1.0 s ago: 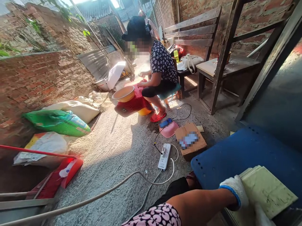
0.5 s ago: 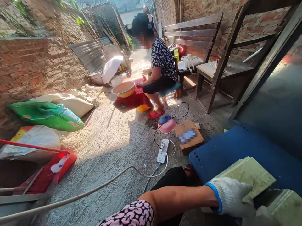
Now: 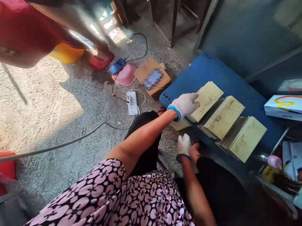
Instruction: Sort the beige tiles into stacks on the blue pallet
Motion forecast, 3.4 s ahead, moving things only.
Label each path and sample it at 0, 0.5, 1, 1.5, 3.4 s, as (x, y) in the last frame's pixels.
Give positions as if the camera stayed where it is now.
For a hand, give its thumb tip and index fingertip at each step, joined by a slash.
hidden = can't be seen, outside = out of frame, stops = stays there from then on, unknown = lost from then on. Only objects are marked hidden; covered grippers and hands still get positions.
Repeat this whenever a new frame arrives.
beige rectangular tile: (178, 125) (178, 125) (177, 127) (175, 130) (204, 97)
left hand: (197, 104)/(197, 98) (201, 97)/(202, 93) (200, 98)/(202, 95) (199, 98)/(201, 96) (200, 94)/(199, 95)
right hand: (181, 135)/(182, 131) (182, 129)/(188, 123) (180, 133)/(182, 132) (180, 133)/(179, 133) (238, 106)/(232, 111)

